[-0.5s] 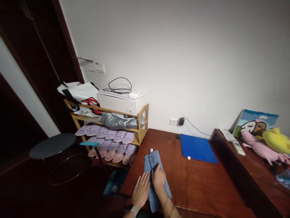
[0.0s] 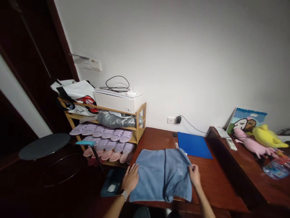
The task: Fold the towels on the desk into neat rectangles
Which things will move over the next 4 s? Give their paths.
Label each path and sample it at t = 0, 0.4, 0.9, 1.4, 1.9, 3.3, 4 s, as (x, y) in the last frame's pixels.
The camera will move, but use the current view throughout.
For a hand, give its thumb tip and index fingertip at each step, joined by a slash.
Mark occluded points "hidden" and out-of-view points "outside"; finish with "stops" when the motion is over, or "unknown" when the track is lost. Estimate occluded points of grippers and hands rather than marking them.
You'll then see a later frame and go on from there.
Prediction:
light blue towel: (160, 175) (170, 180) (169, 179) (170, 178) stops
left hand: (136, 174)/(140, 167) (135, 169)/(137, 164) (142, 162)/(143, 156) (148, 156)/(149, 152) (149, 154)/(150, 149) (147, 152)/(146, 147) (145, 152)/(144, 147)
right hand: (189, 163)/(189, 167) (216, 173)/(216, 177) (198, 176)/(198, 170) (188, 166)/(187, 160) (186, 163)/(186, 157) (202, 164)/(204, 160) (202, 164)/(204, 160)

